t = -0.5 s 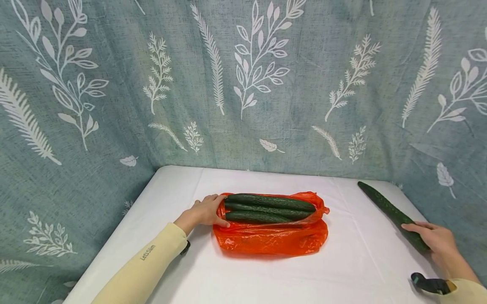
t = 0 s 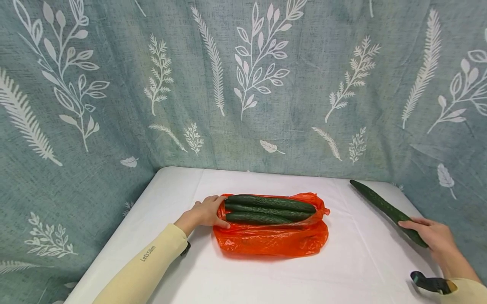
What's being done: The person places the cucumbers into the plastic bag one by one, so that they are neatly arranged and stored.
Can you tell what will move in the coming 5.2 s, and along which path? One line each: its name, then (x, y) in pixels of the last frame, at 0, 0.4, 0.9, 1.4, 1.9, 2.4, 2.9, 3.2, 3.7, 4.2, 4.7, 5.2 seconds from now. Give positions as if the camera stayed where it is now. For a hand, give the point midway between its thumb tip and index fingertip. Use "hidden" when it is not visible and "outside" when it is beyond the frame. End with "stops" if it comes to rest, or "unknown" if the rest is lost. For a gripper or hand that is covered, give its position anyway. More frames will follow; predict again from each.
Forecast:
long dark green cucumber: hidden hidden (374, 199) (362, 195) (352, 193) (338, 192) (320, 193) (309, 194) (293, 197) (278, 200) (269, 205) (268, 208)

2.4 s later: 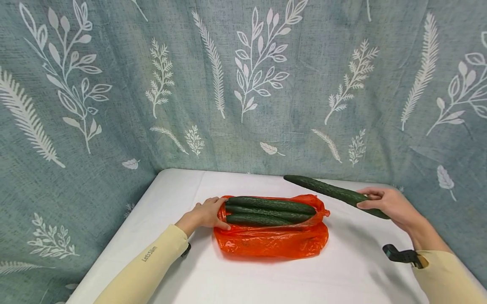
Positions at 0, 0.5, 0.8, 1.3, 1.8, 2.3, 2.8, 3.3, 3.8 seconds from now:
long dark green cucumber: (338, 193) (320, 194) (309, 195) (293, 198) (278, 202) (269, 206) (268, 209) stops
right hand: (357, 195) (341, 195) (331, 195) (315, 196) (301, 198) (292, 202) (291, 207) stops

